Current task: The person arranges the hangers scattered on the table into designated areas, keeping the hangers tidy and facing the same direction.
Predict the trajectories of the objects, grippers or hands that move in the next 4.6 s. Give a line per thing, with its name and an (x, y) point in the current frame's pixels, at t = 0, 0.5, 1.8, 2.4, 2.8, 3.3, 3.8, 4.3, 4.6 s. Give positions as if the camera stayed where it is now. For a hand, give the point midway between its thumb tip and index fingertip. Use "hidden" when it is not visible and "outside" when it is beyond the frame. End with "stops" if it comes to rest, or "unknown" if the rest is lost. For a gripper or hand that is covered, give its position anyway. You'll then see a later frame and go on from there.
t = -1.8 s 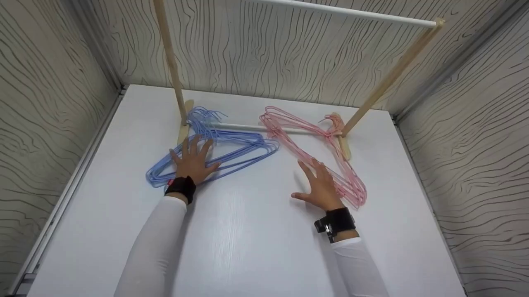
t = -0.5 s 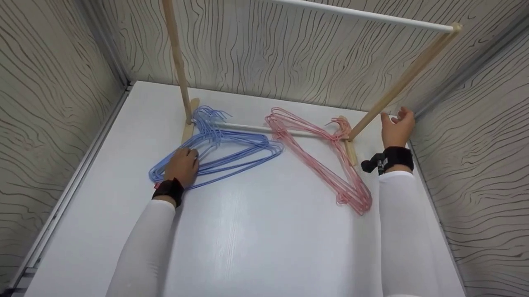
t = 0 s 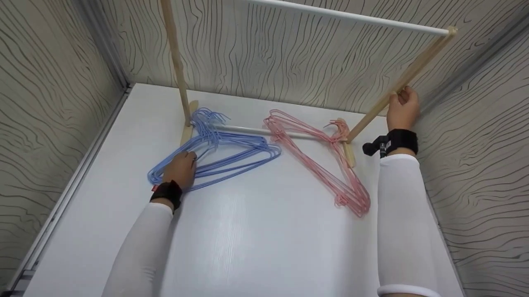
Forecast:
blue wire hanger: (215, 155) (215, 152) (208, 114) (198, 63) (194, 46) (190, 47) (188, 50) (186, 51) (184, 53)
left hand: (203, 167) (202, 163) (176, 139) (167, 115) (171, 104) (174, 99) (174, 98) (172, 103) (166, 115)

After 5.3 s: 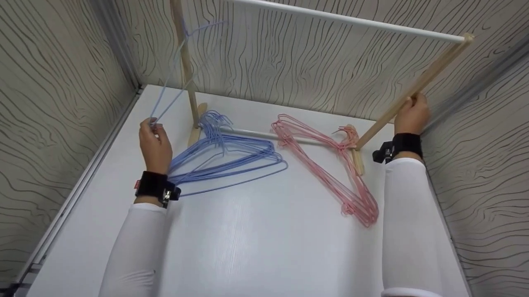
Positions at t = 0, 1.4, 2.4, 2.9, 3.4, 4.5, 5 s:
blue wire hanger: hidden (224, 163) (231, 153) (232, 142) (227, 121) (212, 70) (206, 52)
left hand: (164, 129) (204, 173) (206, 166) (208, 161) (222, 153) (218, 119) (215, 108)

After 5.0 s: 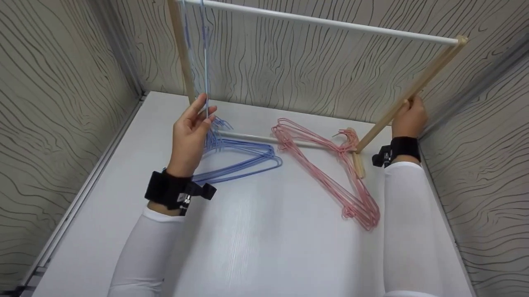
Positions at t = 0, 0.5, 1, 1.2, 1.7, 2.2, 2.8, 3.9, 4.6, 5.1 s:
blue wire hanger: (206, 59) (203, 57) (198, 58) (196, 59) (191, 61) (196, 62) (194, 63) (191, 70) stops
left hand: (213, 114) (210, 108) (205, 107) (203, 107) (198, 109) (198, 117) (191, 127) (188, 163) (199, 178) (197, 181)

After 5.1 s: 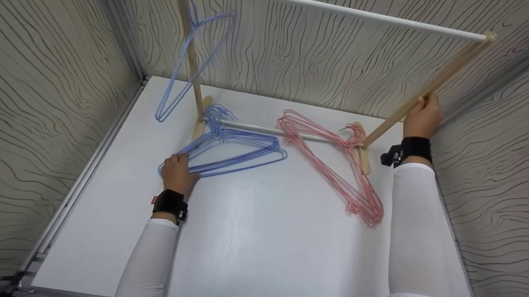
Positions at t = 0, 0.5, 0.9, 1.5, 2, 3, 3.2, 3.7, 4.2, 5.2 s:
blue wire hanger: (223, 153) (224, 153) (225, 151) (228, 151) (235, 146) (228, 104) (227, 97) (230, 90) (224, 66) (220, 45)
left hand: (199, 171) (200, 171) (201, 171) (199, 166) (201, 162) (195, 149) (196, 146) (201, 138) (198, 124) (194, 108)

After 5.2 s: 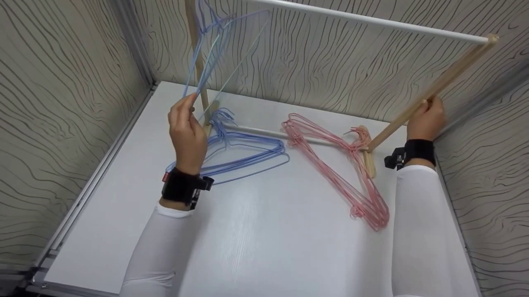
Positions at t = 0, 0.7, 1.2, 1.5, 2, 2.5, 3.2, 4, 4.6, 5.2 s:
blue wire hanger: (226, 51) (217, 59) (208, 60) stops
left hand: (200, 111) (199, 109) (195, 109) (194, 112) (192, 122) (191, 124) (195, 137) (210, 164) (206, 171) (205, 169)
right hand: (432, 105) (432, 105) (432, 105) (432, 105) (433, 104) (440, 95) stops

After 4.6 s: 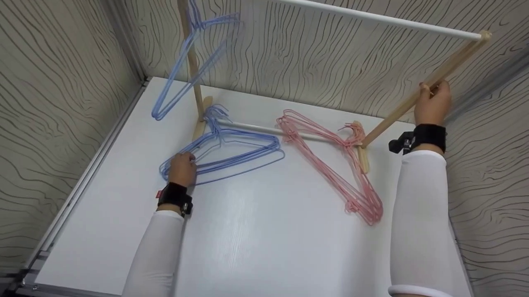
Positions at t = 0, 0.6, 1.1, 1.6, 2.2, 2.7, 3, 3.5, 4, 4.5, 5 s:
blue wire hanger: (225, 162) (225, 163) (224, 160) (224, 150) (220, 132) (225, 112) (224, 102) (229, 83) (232, 71) (227, 44) (215, 47)
left hand: (200, 168) (199, 167) (200, 164) (201, 156) (196, 145) (207, 137) (212, 131) (218, 122) (218, 113) (211, 100) (205, 96)

